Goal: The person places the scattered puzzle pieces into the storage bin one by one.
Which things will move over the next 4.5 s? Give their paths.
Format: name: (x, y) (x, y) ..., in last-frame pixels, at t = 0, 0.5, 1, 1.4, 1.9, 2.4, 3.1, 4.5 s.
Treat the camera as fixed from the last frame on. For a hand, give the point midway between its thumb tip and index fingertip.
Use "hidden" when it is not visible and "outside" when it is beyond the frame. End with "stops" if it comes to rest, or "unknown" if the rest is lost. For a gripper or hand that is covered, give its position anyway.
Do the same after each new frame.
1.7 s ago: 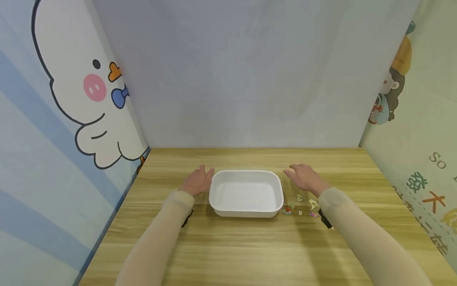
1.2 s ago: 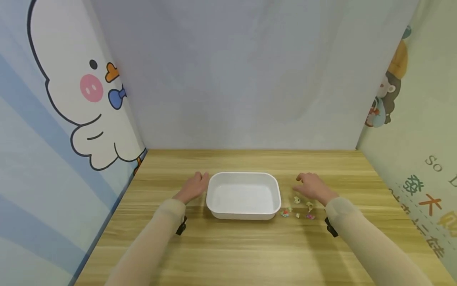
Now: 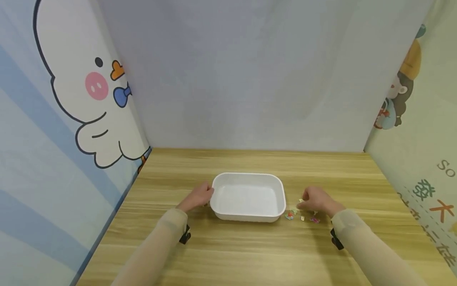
small pale yellow puzzle piece: (301, 202) (300, 200) (299, 199) (297, 197) (296, 190) (293, 184) (276, 179) (244, 182)
right hand: (294, 199) (293, 198) (292, 197) (292, 192) (290, 185) (287, 179) (271, 174) (241, 177)

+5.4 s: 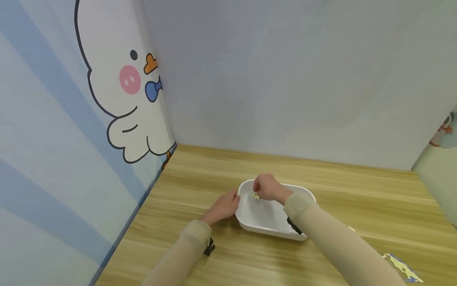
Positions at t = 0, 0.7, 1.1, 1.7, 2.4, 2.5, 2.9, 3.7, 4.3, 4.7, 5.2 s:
right hand: (252, 190) (249, 191) (249, 192) (248, 192) (259, 188) (263, 187) (281, 183) (307, 186) (320, 191) (328, 199) (333, 206)

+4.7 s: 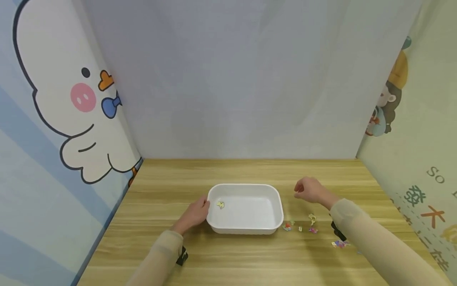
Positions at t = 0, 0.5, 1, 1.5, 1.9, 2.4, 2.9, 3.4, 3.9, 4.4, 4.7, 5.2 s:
yellow puzzle piece with a thin tail: (312, 218) (312, 218) (312, 218) (312, 218) (310, 218) (310, 218) (311, 217) (310, 216) (308, 211) (305, 207) (302, 203) (297, 198)
right hand: (288, 191) (293, 197) (298, 203) (300, 207) (306, 212) (305, 213) (303, 213) (303, 209) (301, 204) (298, 199) (295, 195) (290, 192)

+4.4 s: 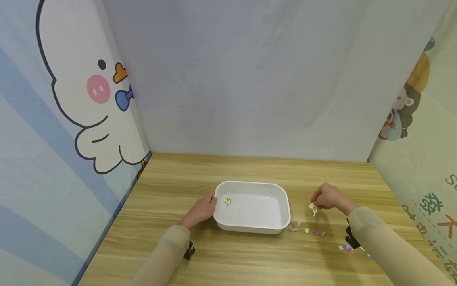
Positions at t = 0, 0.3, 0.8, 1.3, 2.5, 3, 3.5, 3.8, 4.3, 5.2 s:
yellow puzzle piece with a thin tail: (313, 208) (311, 205) (305, 199) (297, 196) (281, 190) (277, 190) (272, 191) (266, 191) (257, 193) (244, 198)
right hand: (306, 200) (303, 196) (298, 192) (290, 188) (276, 183) (272, 183) (266, 184) (261, 184) (253, 186) (242, 191)

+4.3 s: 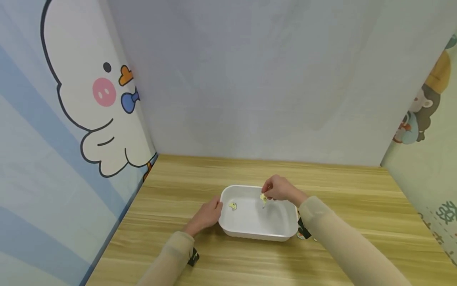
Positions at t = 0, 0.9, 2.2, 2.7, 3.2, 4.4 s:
yellow puzzle piece with a thin tail: (264, 199) (250, 203) (243, 205) stops
right hand: (260, 191) (248, 196) (240, 198) (240, 197) (239, 198) (247, 192)

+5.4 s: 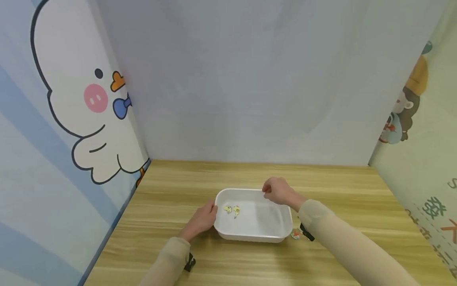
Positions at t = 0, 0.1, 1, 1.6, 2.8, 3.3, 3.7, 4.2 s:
right hand: (260, 190) (263, 190) (287, 195) (291, 212) (289, 231) (289, 231) (289, 230) (290, 222)

